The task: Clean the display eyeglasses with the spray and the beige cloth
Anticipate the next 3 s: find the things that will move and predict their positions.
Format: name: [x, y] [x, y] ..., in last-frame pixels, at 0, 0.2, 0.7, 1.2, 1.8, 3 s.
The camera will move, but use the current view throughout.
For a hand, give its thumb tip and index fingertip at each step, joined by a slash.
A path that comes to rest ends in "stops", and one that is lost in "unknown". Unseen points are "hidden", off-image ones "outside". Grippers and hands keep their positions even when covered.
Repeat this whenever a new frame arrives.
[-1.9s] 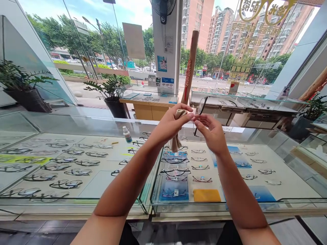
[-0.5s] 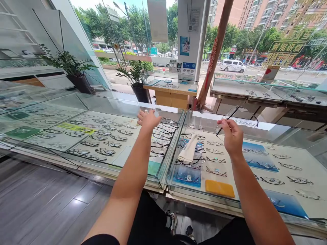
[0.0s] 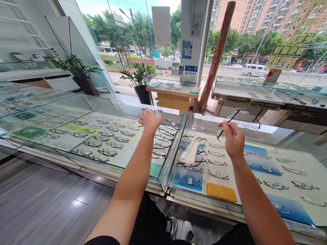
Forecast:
black-rimmed eyeglasses: [236, 118] [235, 118] [230, 120] [218, 124] [206, 130] [221, 124]
small spray bottle: [149, 115] [155, 106] [177, 109] [197, 117] [194, 128] [149, 114]
left hand: [161, 116]/[153, 111] [161, 108]/[157, 99] [181, 112]/[178, 109] [188, 110]/[193, 119] [198, 122]/[194, 134] [155, 116]/[151, 112]
right hand: [224, 124]/[218, 126] [223, 125]/[218, 127] [221, 125]/[214, 129] [215, 127]/[208, 132] [204, 132]/[199, 139] [221, 123]/[215, 127]

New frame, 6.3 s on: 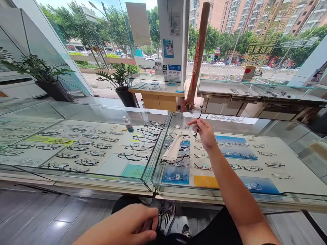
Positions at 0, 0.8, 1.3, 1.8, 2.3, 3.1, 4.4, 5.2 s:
black-rimmed eyeglasses: [198, 120] [203, 119] [201, 116] [194, 117] [193, 119] [192, 119] stops
beige cleaning cloth: [173, 148] [175, 124] [182, 131] [182, 132] [184, 132] [183, 135] stops
left hand: [152, 239]/[151, 238] [179, 118]/[173, 121] [187, 122]/[186, 127] [187, 122]/[187, 126] [186, 122]/[187, 125] [187, 123]/[192, 128] [191, 130]/[191, 130] [190, 125]/[193, 127]
right hand: [197, 120]/[191, 125] [201, 117]/[196, 122] [202, 115]/[197, 118] [195, 117]/[192, 121] [195, 117]/[192, 120] [193, 118]/[190, 122] stops

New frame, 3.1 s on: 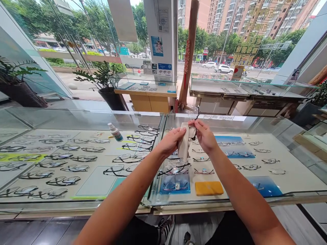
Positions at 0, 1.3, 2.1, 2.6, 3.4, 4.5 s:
left hand: [188, 128]/[192, 132] [193, 135]/[192, 134] [193, 130]/[194, 131] [189, 127]/[191, 128] [194, 133]/[191, 128] [197, 138]/[192, 134]
right hand: [194, 121]/[190, 126] [194, 122]/[189, 126] [192, 123]/[190, 125] [190, 126]/[189, 127] [190, 126]/[189, 127] [191, 124]/[187, 126]

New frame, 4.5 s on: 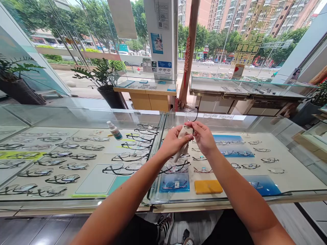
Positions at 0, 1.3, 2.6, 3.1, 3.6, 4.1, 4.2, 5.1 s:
black-rimmed eyeglasses: [191, 122] [192, 124] [184, 126] stops
beige cleaning cloth: [183, 141] [187, 145] [178, 137] [178, 137] [178, 139] [176, 138] [176, 138] [179, 136]
left hand: [197, 137]/[192, 133] [197, 136]/[195, 136] [173, 113]/[177, 123] [173, 113]/[177, 124] [179, 117]/[181, 125] [182, 122]/[180, 129] [183, 124]/[181, 128] [187, 128]/[185, 127]
right hand: [191, 123]/[187, 125] [195, 123]/[190, 124] [187, 130]/[183, 136] [187, 130]/[183, 136] [187, 131]/[183, 138] [188, 130]/[185, 137] stops

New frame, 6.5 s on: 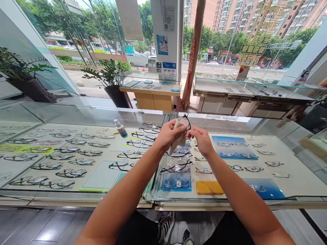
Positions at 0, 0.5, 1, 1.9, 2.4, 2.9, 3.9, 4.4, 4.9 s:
black-rimmed eyeglasses: [186, 127] [187, 127] [186, 127] [183, 130] [184, 129] [187, 127] [189, 118] [207, 92] [208, 106]
beige cleaning cloth: [178, 135] [180, 135] [180, 135] [179, 139] [179, 138] [181, 135] [175, 131] [149, 86] [181, 102]
left hand: [189, 126]/[186, 126] [192, 129]/[189, 128] [192, 128]/[187, 132] [184, 118]/[179, 131] [183, 118]/[179, 127] [189, 125]/[186, 127] [174, 112]/[177, 122] [188, 81]/[167, 96] [205, 116]/[204, 87]
right hand: [190, 131]/[188, 139] [189, 131]/[188, 138] [190, 131]/[188, 138] [186, 133]/[185, 141] [187, 132]/[186, 140] [191, 129]/[189, 137] [197, 123]/[192, 130] [212, 99]/[210, 115] [214, 107]/[214, 124]

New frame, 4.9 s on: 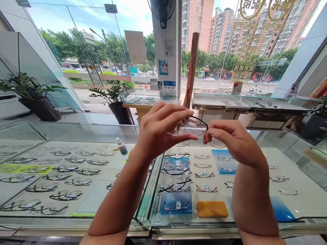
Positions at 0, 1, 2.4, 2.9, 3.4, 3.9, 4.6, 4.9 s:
black-rimmed eyeglasses: [201, 129] [191, 107] [189, 101] [189, 102] [192, 101] stops
beige cleaning cloth: [178, 127] [156, 111] [155, 112] [157, 113] [160, 113] [159, 113] [161, 115] [161, 115]
left hand: [200, 138]/[196, 115] [183, 114]/[172, 98] [186, 118]/[172, 92] [187, 117]/[167, 93] [185, 110]/[168, 96] [185, 112]/[169, 97] stops
right hand: [206, 130]/[208, 145] [201, 117]/[211, 102] [203, 114]/[214, 93] [203, 113]/[215, 94] [204, 113]/[218, 93] [206, 112]/[217, 93] [207, 112]/[213, 96] [207, 112]/[214, 96]

